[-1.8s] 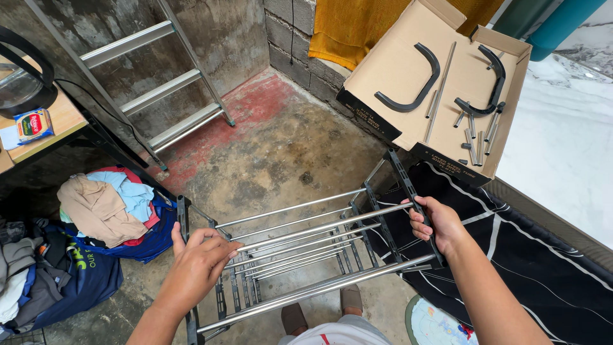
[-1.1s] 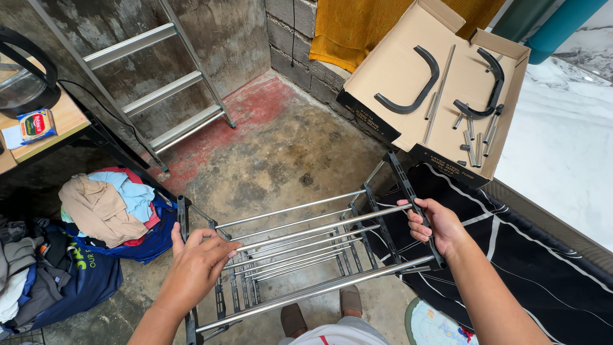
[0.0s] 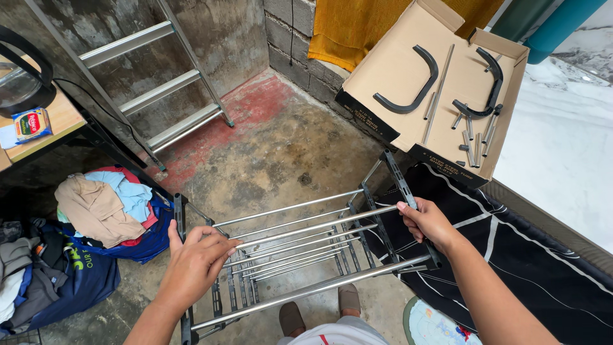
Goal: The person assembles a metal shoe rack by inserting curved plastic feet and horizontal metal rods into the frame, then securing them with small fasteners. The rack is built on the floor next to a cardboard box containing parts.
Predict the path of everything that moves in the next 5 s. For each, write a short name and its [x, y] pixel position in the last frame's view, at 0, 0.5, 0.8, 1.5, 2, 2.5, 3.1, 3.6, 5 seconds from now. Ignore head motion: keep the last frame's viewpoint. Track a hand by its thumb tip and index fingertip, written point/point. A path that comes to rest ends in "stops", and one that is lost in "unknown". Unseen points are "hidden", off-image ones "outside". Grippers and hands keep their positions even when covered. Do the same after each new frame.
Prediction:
metal shoe rack: [305, 254] [304, 251] [305, 253] [297, 253] [300, 249] [300, 252] [294, 265] stops
long metal rod: [439, 94] [439, 94] [439, 94] [439, 94] [441, 85] [462, 91] [328, 200] [300, 220] [301, 223]
left hand: [231, 253]/[238, 243] [233, 248]/[239, 240] [162, 226]/[162, 209] [184, 213]/[178, 202] [189, 214]/[174, 204] [186, 210]/[174, 199] [168, 207]/[172, 201] [164, 204]/[178, 193] [167, 204]/[181, 192]
right hand: [398, 204]/[406, 216] [393, 202]/[402, 217] [439, 183]/[419, 193] [403, 169]/[403, 174] [417, 135]/[441, 123] [467, 108]/[459, 113] [369, 206]/[357, 193] [341, 224]/[328, 214] [340, 230]/[329, 221]

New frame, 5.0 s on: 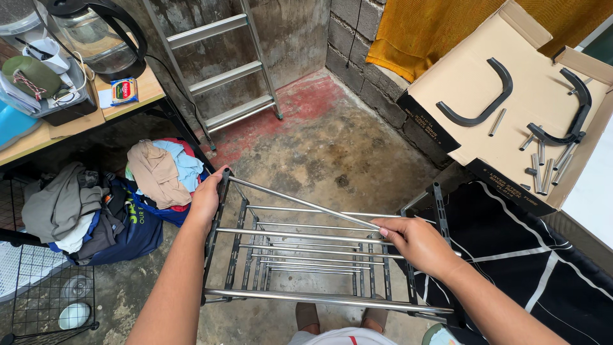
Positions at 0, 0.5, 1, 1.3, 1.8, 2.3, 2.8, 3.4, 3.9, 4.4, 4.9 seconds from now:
long metal rod: [343, 217] [343, 216] [343, 217] [343, 206] [341, 183] [331, 190] [331, 189] [331, 188] [333, 189] [332, 190] [328, 190]
left hand: [217, 176]/[229, 167] [217, 176]/[228, 167] [216, 177]/[228, 167] [218, 177]/[229, 168] [221, 180]/[228, 169] [223, 188]/[228, 175] [239, 186]/[229, 162] [244, 193]/[259, 183] stops
right hand: [381, 231]/[370, 221] [379, 231]/[371, 223] [378, 231]/[370, 223] [379, 222]/[370, 208] [374, 191]/[371, 186] [371, 192]/[369, 205] [412, 165]/[408, 158] [429, 197]/[432, 188] [431, 198]/[433, 184] [441, 197]/[433, 183] [436, 188]/[432, 189]

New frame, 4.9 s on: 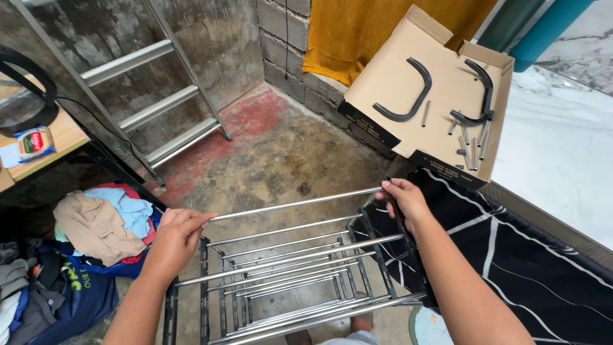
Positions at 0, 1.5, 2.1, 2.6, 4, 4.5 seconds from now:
right hand: [387, 183]/[385, 184] [380, 193]/[383, 187] [382, 190]/[385, 186] [394, 180]/[389, 192] [386, 179]/[386, 186] [384, 181]/[380, 178]

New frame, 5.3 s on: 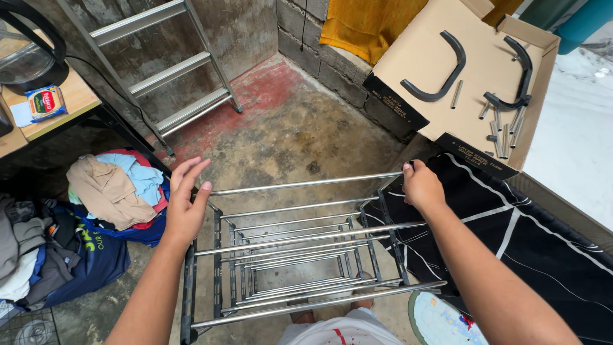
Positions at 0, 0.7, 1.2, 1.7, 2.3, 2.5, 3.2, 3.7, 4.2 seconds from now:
metal shoe rack: [306, 249] [302, 254] [301, 252] [303, 252] [316, 225] stops
long metal rod: [300, 184] [296, 192] [294, 192] [295, 189] [309, 158] stops
left hand: [209, 186]/[207, 164] [156, 157]/[185, 155] [141, 163]/[173, 154] [154, 220]/[190, 207] [134, 218]/[159, 201] [130, 253]/[169, 228] [218, 242]/[186, 207] [203, 173]/[163, 137] [210, 202]/[192, 172]
right hand: [406, 167]/[408, 175] [396, 149]/[377, 155] [401, 140]/[382, 144] [423, 169]/[400, 174] [471, 156]/[438, 159] [477, 191]/[454, 191] [454, 197]/[490, 164] [440, 145]/[477, 110] [414, 178]/[420, 152]

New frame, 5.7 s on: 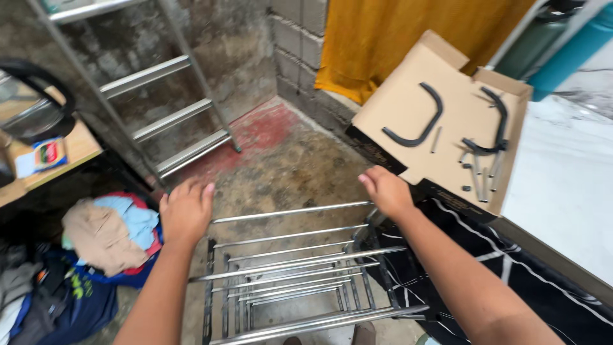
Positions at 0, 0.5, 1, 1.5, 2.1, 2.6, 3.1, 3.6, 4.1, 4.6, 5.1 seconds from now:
metal shoe rack: [297, 273] [297, 273] [272, 271] [274, 281] [290, 278] [296, 280] [300, 286] [307, 286] [299, 275] [299, 278] [307, 261]
long metal rod: [290, 212] [290, 212] [284, 215] [286, 213] [287, 217] [288, 220] [290, 222] [295, 224] [287, 221] [288, 224] [262, 237]
short metal tube: [463, 156] [463, 156] [468, 136] [441, 177] [421, 185] [412, 189] [401, 194] [403, 197] [395, 187] [389, 179] [383, 171]
left hand: [210, 188]/[203, 183] [287, 186]/[283, 177] [369, 206]/[362, 198] [405, 200]/[390, 188] [408, 202]/[395, 191] [407, 206]/[397, 198] [404, 211]/[398, 204] [405, 212]/[398, 200] [405, 210]/[396, 200] [405, 209]/[392, 205] [381, 187]/[371, 186]
right hand: [361, 178]/[365, 179] [488, 151]/[492, 145] [455, 153]/[464, 152] [438, 171]/[429, 169] [427, 183]/[421, 180] [425, 185]/[424, 187] [416, 190]/[421, 191] [413, 191]/[417, 189] [408, 198]/[414, 194] [403, 195]/[403, 193] [453, 150]/[454, 148]

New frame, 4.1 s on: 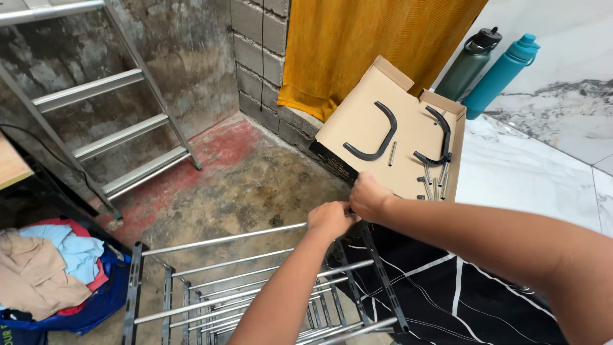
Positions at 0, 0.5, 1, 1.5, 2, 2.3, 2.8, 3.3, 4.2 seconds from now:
metal shoe rack: [259, 292] [259, 295] [276, 275] [285, 282] [270, 292] [267, 301] [256, 298] stops
long metal rod: [244, 236] [246, 239] [221, 253] [222, 256] [233, 250] [229, 253] [223, 252] [222, 250] [221, 256]
short metal tube: [351, 197] [344, 189] [337, 181] [325, 174] [332, 172] [332, 173] [328, 171] [326, 168] [325, 173]
short metal tube: [427, 190] [430, 189] [432, 188] [434, 187] [409, 242] [410, 268] [394, 263] [395, 267] [398, 275]
left hand: [361, 218]/[353, 209] [361, 218]/[349, 214] [339, 197]/[329, 196] [328, 192]/[315, 185] [390, 247]/[390, 241] [393, 262]/[392, 259] [390, 263]/[389, 259] [389, 262]/[388, 256] [388, 269]/[385, 262]
right hand: [364, 207]/[369, 202] [359, 204]/[359, 202] [403, 159]/[403, 158] [431, 186]/[440, 186] [429, 243]/[422, 238] [424, 272]/[423, 271] [417, 281]/[424, 286] [413, 269]/[416, 270] [417, 277]/[424, 278]

